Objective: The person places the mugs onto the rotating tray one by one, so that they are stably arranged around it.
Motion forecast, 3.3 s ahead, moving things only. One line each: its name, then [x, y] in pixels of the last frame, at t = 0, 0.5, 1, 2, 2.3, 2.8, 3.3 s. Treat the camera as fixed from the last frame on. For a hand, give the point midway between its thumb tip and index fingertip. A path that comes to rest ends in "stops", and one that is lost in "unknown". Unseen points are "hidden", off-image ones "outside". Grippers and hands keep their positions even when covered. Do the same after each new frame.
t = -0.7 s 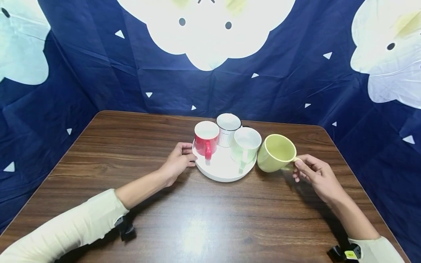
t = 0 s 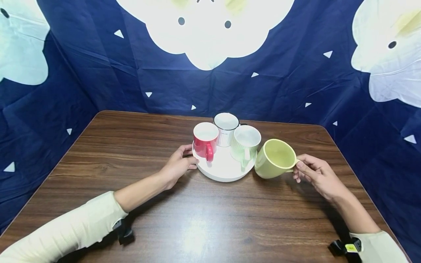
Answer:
yellow-green mug: [275, 159] [273, 160] [267, 159] [251, 154] [244, 154] [235, 155] [233, 155]
right hand: [290, 166] [287, 166] [282, 164] [265, 161] [258, 162] [249, 162] [245, 162]

